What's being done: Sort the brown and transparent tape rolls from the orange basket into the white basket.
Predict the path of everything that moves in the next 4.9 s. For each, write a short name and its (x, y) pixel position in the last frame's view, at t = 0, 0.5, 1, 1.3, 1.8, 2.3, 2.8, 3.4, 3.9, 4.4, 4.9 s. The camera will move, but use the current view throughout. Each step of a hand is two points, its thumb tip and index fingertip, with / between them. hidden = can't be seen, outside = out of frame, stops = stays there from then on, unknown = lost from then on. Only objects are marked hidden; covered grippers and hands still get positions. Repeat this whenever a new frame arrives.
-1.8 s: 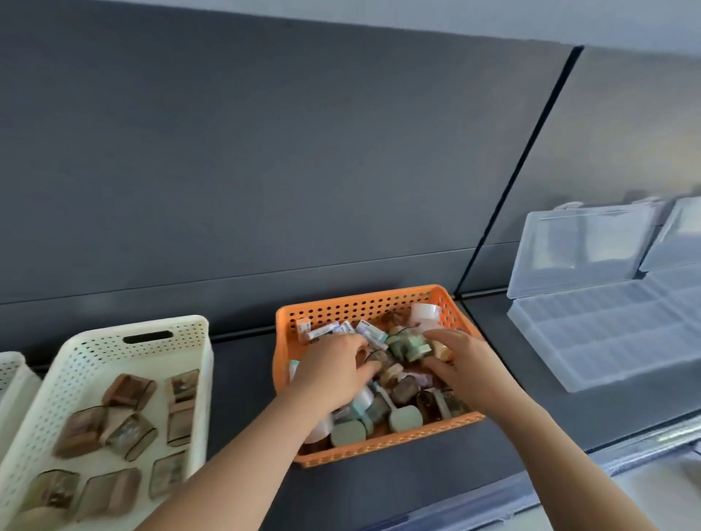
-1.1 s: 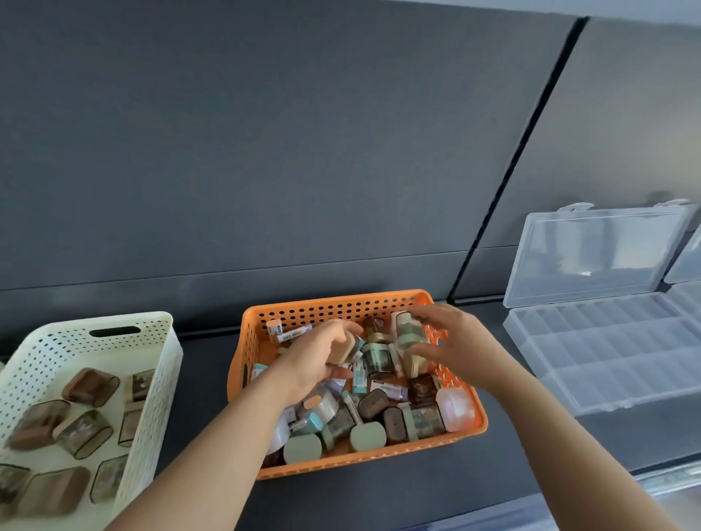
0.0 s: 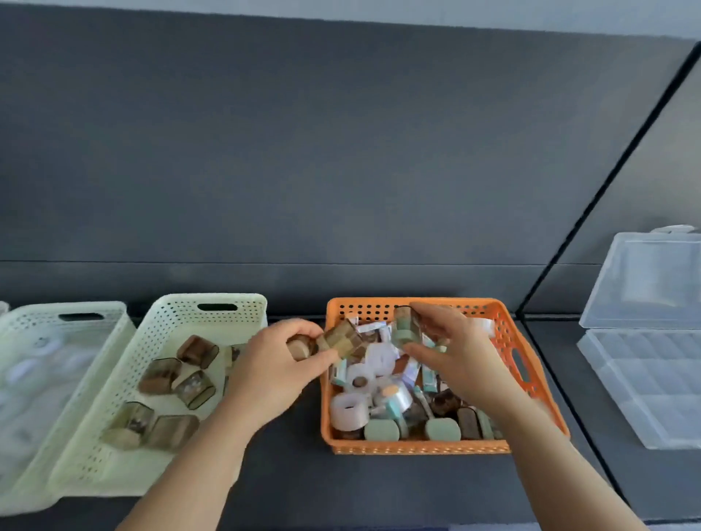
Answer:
brown pencil sharpeners: (329, 342) (166, 411) hidden hidden hidden hidden hidden hidden hidden hidden hidden
green pencil sharpener: (405, 327) (214, 383) (210, 408) stops
bunch of purple erasers: hidden hidden hidden (348, 328) (372, 325) (380, 332) (371, 325) (190, 367) outside outside outside
bunch of purple and teal erasers: hidden hidden hidden (398, 339) (406, 336) (427, 320) (418, 325) (268, 332) outside outside outside
left hand: (335, 354)/(325, 337) (173, 423)/(171, 396) (195, 369)/(203, 347) (330, 329)/(337, 318) (374, 321)/(368, 327) (395, 342)/(373, 340) (387, 330)/(378, 327) (194, 362)/(194, 356) outside outside outside
right hand: (401, 342)/(403, 302) (203, 398)/(211, 352) (252, 389)/(259, 351) (397, 343)/(400, 330) (404, 340)/(413, 348) (420, 326)/(426, 331) (409, 334)/(427, 335) (259, 341)/(272, 341) outside outside outside

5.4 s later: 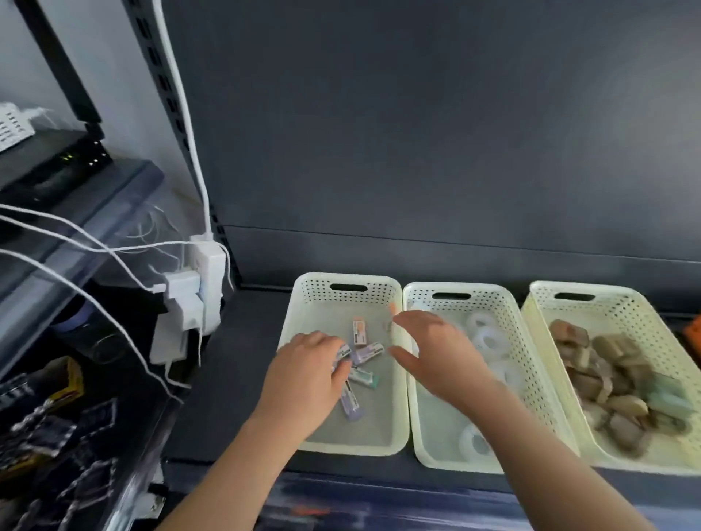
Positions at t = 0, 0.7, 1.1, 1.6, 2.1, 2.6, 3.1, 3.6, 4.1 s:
green pencil sharpener: outside outside outside outside outside outside outside outside (653, 377)
left hand: (351, 350)/(347, 341) outside outside outside outside outside outside outside (665, 377)/(655, 359)
right hand: (390, 342)/(390, 311) outside outside outside outside outside outside outside outside

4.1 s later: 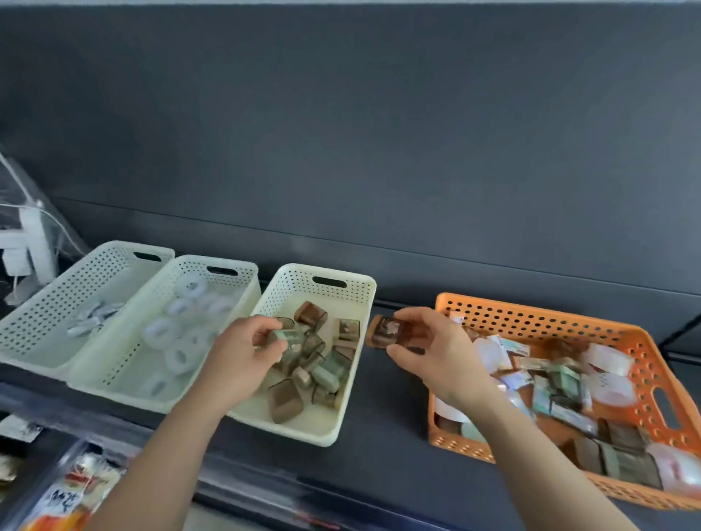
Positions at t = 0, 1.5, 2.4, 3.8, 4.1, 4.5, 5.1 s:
green pencil sharpener: (286, 340) (271, 373) stops
dark brown pencil sharpener: (388, 332) (327, 342) stops
clear tape roll: hidden (463, 374) (227, 314) (130, 368) (130, 368) hidden hidden
clear tape roll: hidden (487, 355) (331, 308) (189, 326) (189, 326) hidden hidden
clear tape roll: (450, 406) (450, 406) (450, 406) (450, 406) (450, 406) (459, 404) (482, 368)
clear tape roll: (497, 402) (497, 402) (497, 402) (497, 402) (497, 402) (497, 402) (542, 394)
left hand: (284, 340)/(286, 324) (472, 367)/(477, 354) (218, 301)/(223, 294) (246, 317)/(251, 310) (414, 351)/(419, 337) (475, 406)/(456, 403) (498, 380)/(495, 344)
right hand: (391, 349)/(394, 317) (489, 356)/(491, 335) (330, 319)/(325, 288) (290, 331)/(300, 304) (468, 372)/(470, 344) (511, 397)/(510, 379) (544, 400)/(551, 390)

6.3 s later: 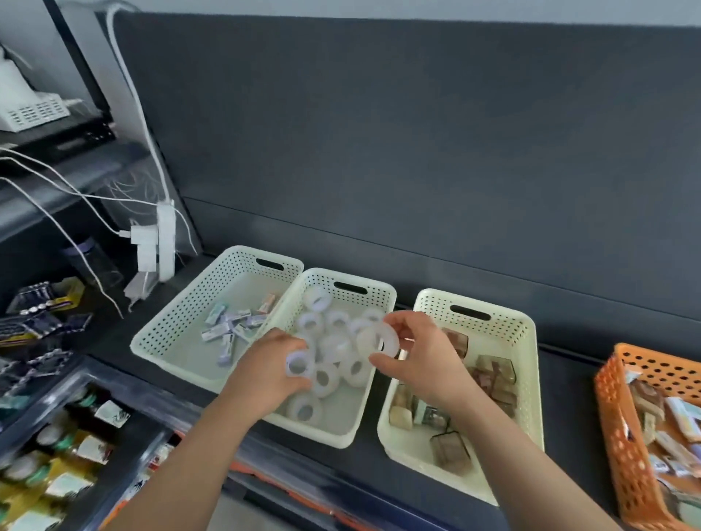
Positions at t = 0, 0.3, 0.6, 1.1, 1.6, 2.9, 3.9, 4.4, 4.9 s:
clear tape roll: (299, 363) (291, 377) (289, 371) hidden hidden hidden hidden hidden hidden
clear tape roll: (377, 342) (345, 374) (344, 398) hidden hidden hidden hidden hidden hidden
brown pencil sharpener: hidden hidden hidden hidden hidden outside (638, 386) (454, 403) hidden
green pencil sharpener: outside outside outside outside outside outside outside (531, 388) (515, 394)
left hand: (312, 381)/(311, 346) (298, 391)/(311, 350) (302, 362)/(303, 336) (445, 351)/(445, 338) outside outside (647, 415)/(634, 374) (467, 420)/(457, 379) (538, 377)/(544, 363)
right hand: (369, 356)/(380, 322) (334, 384)/(343, 344) (327, 405)/(338, 365) (485, 389)/(494, 354) outside outside outside (537, 406)/(531, 362) (591, 407)/(590, 359)

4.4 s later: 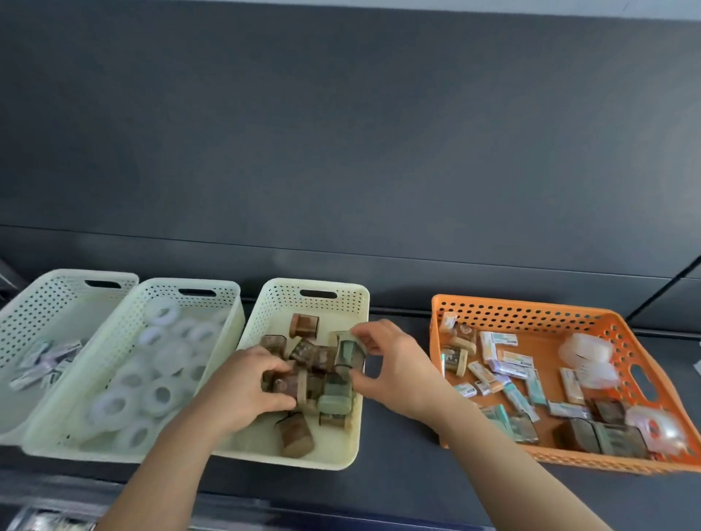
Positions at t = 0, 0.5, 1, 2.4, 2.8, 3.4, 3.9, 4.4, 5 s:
bunch of orange erasers: hidden hidden hidden (489, 353) (485, 328) (499, 348) (308, 367) outside (9, 391)
bunch of purple and orange erasers: hidden hidden (514, 366) (549, 346) (560, 338) (561, 349) (397, 329) (39, 393) (51, 321)
left hand: (299, 400)/(295, 362) (347, 343)/(353, 329) (487, 363)/(499, 343) (476, 353)/(480, 347) (493, 335)/(492, 326) (492, 351)/(496, 342) (321, 370)/(309, 371) outside (26, 401)/(11, 400)
right hand: (351, 370)/(348, 330) (394, 359)/(395, 316) (509, 375)/(496, 358) (528, 354)/(548, 357) (537, 347)/(550, 351) (539, 355)/(552, 358) (384, 337)/(395, 342) (27, 391)/(63, 402) (56, 326)/(66, 329)

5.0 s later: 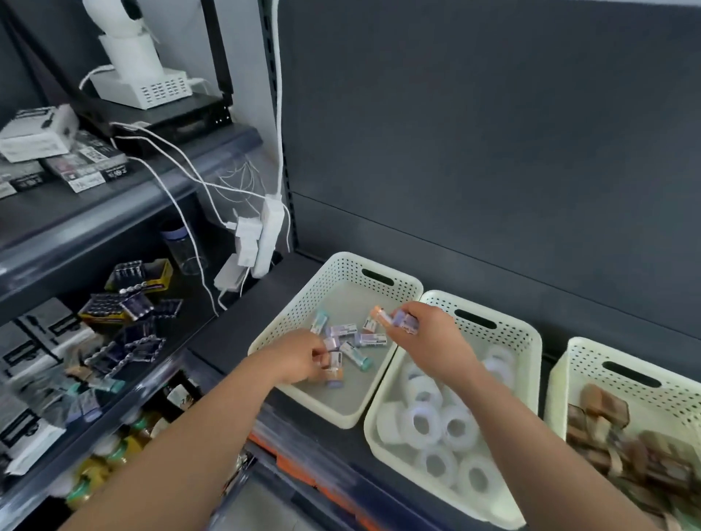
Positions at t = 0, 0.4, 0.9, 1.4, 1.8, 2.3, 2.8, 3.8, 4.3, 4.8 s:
bunch of purple and orange erasers: (395, 319) (350, 326) (358, 321) hidden hidden hidden hidden hidden hidden hidden
left hand: (330, 375)/(322, 370) (311, 322)/(315, 330) (353, 328)/(360, 322) outside outside outside outside outside outside outside
right hand: (388, 322)/(396, 328) (347, 327)/(359, 327) (383, 334)/(396, 312) outside outside outside outside outside outside outside

